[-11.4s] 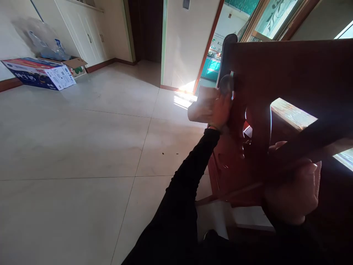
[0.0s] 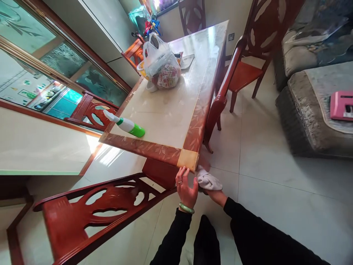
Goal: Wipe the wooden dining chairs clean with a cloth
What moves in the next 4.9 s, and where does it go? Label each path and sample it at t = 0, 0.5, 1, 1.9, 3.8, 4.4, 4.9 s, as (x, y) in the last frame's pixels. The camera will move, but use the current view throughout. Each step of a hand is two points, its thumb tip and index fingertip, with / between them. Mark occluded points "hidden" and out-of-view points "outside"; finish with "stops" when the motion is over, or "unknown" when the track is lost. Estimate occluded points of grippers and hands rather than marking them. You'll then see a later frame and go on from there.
beige cloth with blue trim: (208, 180) (263, 91) (230, 48) (245, 27) (275, 92) (303, 53) (240, 12)
red wooden dining chair: (220, 99) (220, 99) (222, 92) (220, 80) (272, 35) (274, 11) (274, 11)
left hand: (193, 177)/(189, 169) (229, 138)/(207, 121) (222, 113)/(209, 98) (217, 111)/(207, 113) (282, 99)/(259, 127) (286, 92)/(272, 128) outside
right hand: (197, 183)/(193, 177) (246, 106)/(243, 101) (232, 51)/(228, 49) (242, 22)/(238, 38) (296, 87)/(290, 95) (312, 50)/(304, 62) outside/(229, 28)

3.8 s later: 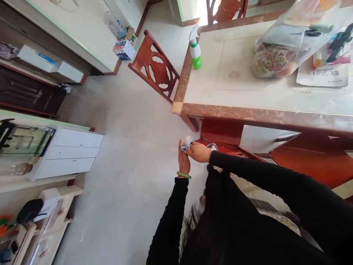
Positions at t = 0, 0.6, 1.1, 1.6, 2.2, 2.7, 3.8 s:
beige cloth with blue trim: (186, 143) (195, 152) (246, 118) (239, 151) (233, 145) (242, 150) (232, 155)
red wooden dining chair: (222, 144) (232, 142) (232, 142) (222, 147) (238, 152) (253, 147) (240, 159)
left hand: (184, 147)/(180, 140) (183, 145)/(173, 141) (293, 133)/(258, 119) (231, 158)/(218, 159) (238, 155)/(223, 153) (266, 158)/(245, 165) (258, 185)/(243, 196)
right hand: (182, 149)/(187, 151) (187, 149)/(191, 152) (251, 106)/(233, 112) (241, 157)/(228, 159) (234, 149)/(226, 145) (247, 153)/(246, 155) (230, 154)/(231, 155)

